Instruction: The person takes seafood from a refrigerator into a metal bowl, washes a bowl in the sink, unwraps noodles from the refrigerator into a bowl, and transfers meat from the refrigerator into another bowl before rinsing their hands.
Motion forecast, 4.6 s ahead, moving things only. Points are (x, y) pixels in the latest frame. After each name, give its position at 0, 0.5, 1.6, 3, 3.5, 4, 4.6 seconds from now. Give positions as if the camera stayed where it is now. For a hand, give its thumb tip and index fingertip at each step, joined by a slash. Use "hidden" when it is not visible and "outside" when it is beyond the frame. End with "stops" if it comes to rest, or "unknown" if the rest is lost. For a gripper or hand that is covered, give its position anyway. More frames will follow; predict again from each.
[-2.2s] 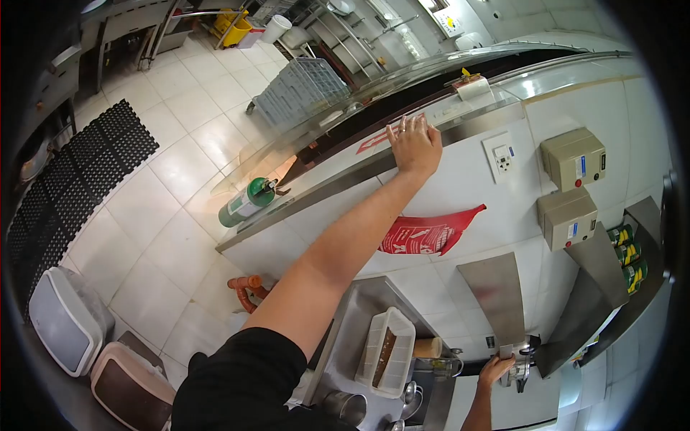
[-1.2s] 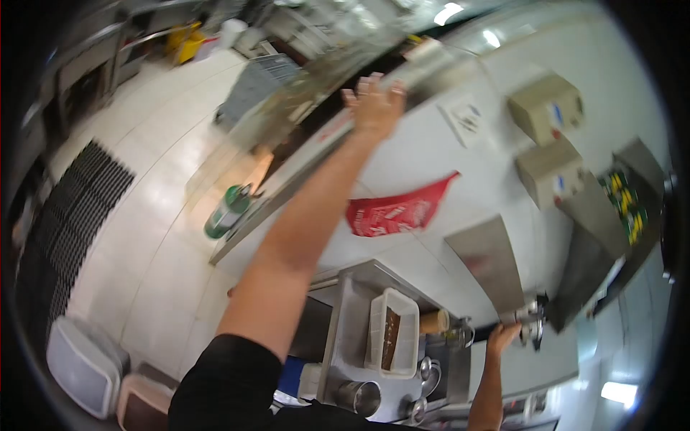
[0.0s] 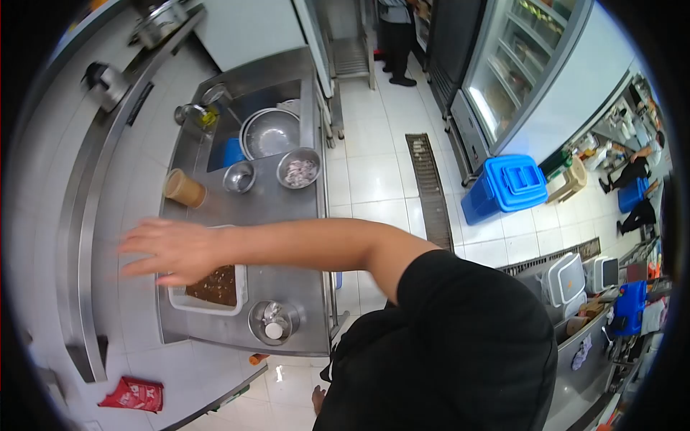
glass refrigerator door: (517, 65) (517, 65) (517, 65) (517, 65) outside (502, 107) (467, 153)
left hand: (327, 367)/(323, 368) (354, 338)/(351, 343) (399, 106)/(397, 111) outside outside (453, 29)/(460, 35) (519, 73)/(523, 69)
right hand: (162, 286)/(129, 273) (504, 249)/(507, 249) (467, 217)/(469, 224) (437, 108)/(434, 114) (437, 69)/(438, 77) (431, 91)/(437, 95) (428, 141)/(432, 154)

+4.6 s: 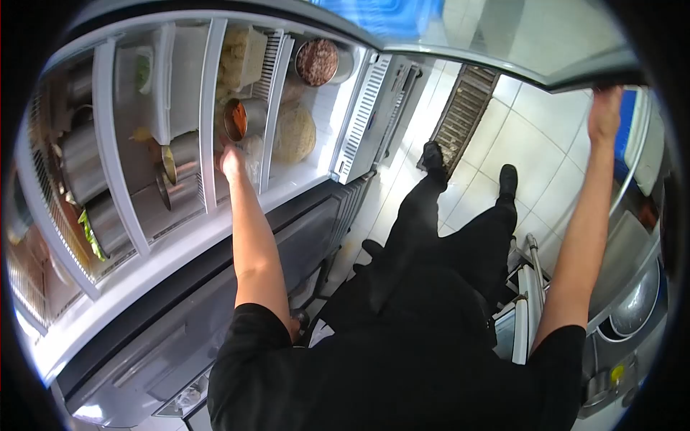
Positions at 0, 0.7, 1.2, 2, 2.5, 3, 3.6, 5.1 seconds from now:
glass refrigerator door: (496, 32) (506, 39) (506, 23) hidden (61, 367) (112, 271) (150, 125) hidden
portion of yellow noodles: hidden hidden hidden (344, 221) (417, 261) (421, 268) (522, 159) hidden
clear plastic bag: hidden hidden hidden (350, 222) (416, 256) (425, 261) (497, 145) hidden
left hand: (222, 134)/(209, 142) (206, 125)/(203, 127) (202, 136)/(201, 137) (341, 225)/(337, 226) (409, 256)/(400, 249) (414, 267)/(403, 266) (516, 162)/(515, 152) unknown

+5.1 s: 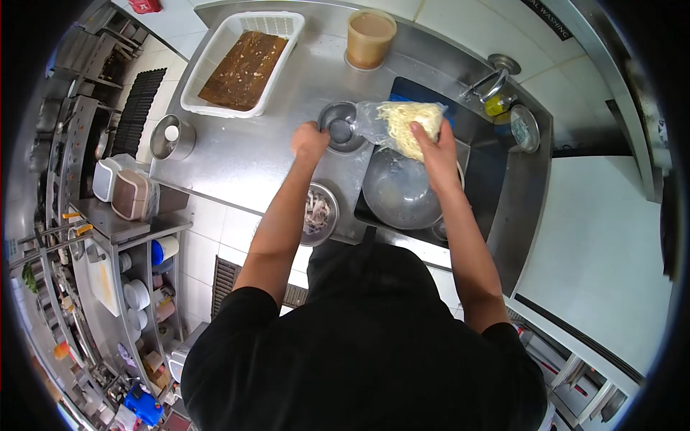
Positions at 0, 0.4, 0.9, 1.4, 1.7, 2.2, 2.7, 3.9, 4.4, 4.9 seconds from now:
portion of yellow noodles: (412, 125) (352, 98) (316, 110) (314, 129) (278, 140) (280, 148) (284, 148) (269, 140) (269, 140) hidden
clear plastic bag: (395, 125) (342, 102) (316, 106) (346, 62) (416, 111) (299, 63) (257, 61) (257, 61) hidden hidden
small steel bowl: (341, 127) (324, 118) (318, 123) (309, 130) (273, 143) (275, 153) (277, 147) (277, 147) (277, 147) hidden
small steel bowl: hidden (347, 125) (347, 125) (347, 125) (347, 125) (347, 125) (347, 125) (347, 125) (324, 111) (479, 194)
left hand: (325, 130)/(318, 128) (302, 119)/(295, 108) (307, 130)/(310, 116) (293, 143)/(295, 130) (263, 154)/(271, 149) (261, 166)/(262, 164) (280, 159)/(278, 140) (309, 154)/(303, 129) (320, 104)/(314, 104) (479, 199)/(484, 183)
right hand: (415, 124)/(422, 116) (347, 103)/(366, 78) (326, 100)/(325, 97) (401, 37)/(400, 44) (459, 98)/(453, 102) (317, 65)/(328, 60) (316, 114)/(321, 101) (471, 249)/(476, 243) (497, 287)/(498, 284) (474, 430)/outside

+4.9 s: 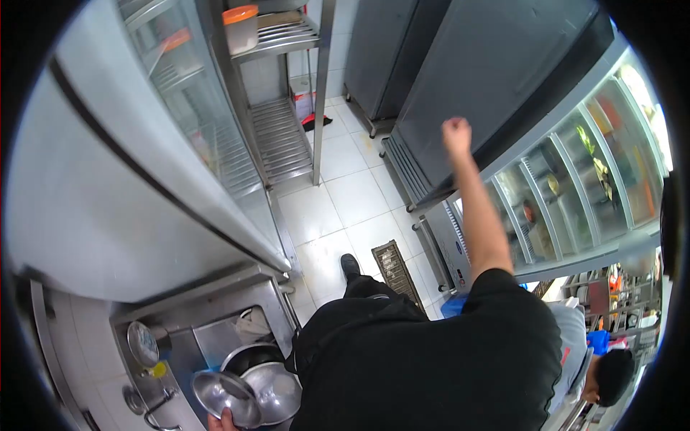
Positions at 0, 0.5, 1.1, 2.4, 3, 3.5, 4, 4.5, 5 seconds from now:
small steel bowl: (226, 399) (315, 199) (322, 153) (323, 153) (353, 144) (331, 152) (329, 158) (324, 164) (326, 167)
solid gray freezer door: (496, 75) (475, 86) (474, 73) outside stops
steel pot of seafood: hidden hidden hidden (454, 128) (454, 128) (452, 129) (447, 132) (435, 143) (454, 133)
left hand: (234, 420)/(219, 413) (297, 194)/(296, 189) (314, 149)/(313, 143) (318, 140)/(312, 139) (348, 132)/(345, 130) (327, 140)/(322, 141) (321, 145)/(319, 146) (317, 151)/(313, 152) (320, 154)/(315, 156)
right hand: (446, 122)/(449, 122) (526, 65)/(526, 65) (501, 60)/(503, 62) (422, 146)/(426, 150) (438, 128)/(436, 134) (460, 136)/(458, 138) (449, 148)/(451, 149) (437, 159)/(440, 160) (456, 142)/(458, 144)

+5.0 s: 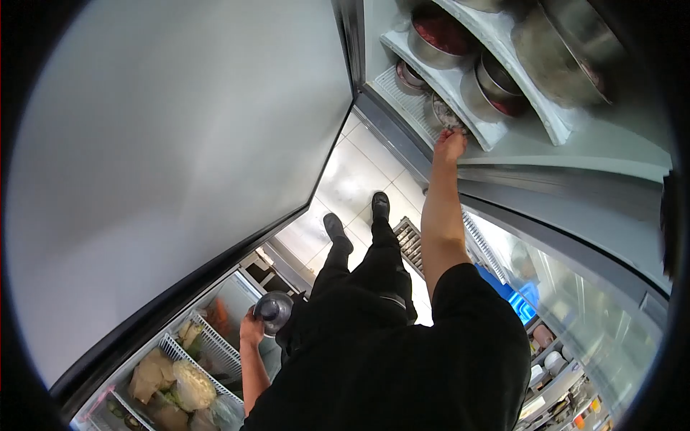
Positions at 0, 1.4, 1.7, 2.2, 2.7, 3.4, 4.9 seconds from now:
small steel bowl: (274, 312) (342, 193) (342, 200) (337, 199) (346, 196) (425, 131) hidden
steel pot of seafood: (447, 114) hidden (447, 132) stops
left hand: (259, 313)/(256, 304) (317, 207)/(321, 187) (314, 209)/(321, 190) (313, 210)/(318, 189) (316, 206)/(325, 188) (360, 124)/(379, 107) unknown
right hand: (455, 127)/(458, 130) (449, 148)/(448, 145) unknown

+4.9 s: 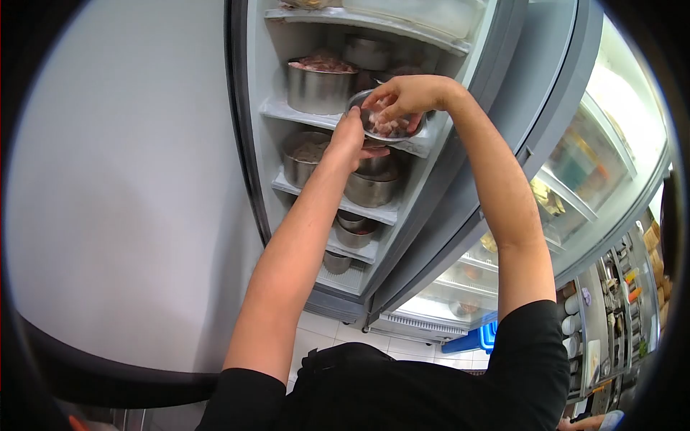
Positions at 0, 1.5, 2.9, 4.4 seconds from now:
small steel bowl: (386, 116) (386, 121) (384, 125) (344, 230)
handful of raw meat pieces: (386, 122) (387, 133) (384, 135) (341, 238)
left hand: (360, 110)/(374, 116) (361, 115)/(366, 115) (359, 124)/(371, 127) (320, 242)/(325, 230)
right hand: (380, 114)/(373, 109) (410, 84)/(409, 83) (386, 101)/(384, 96) (399, 77)/(397, 70)

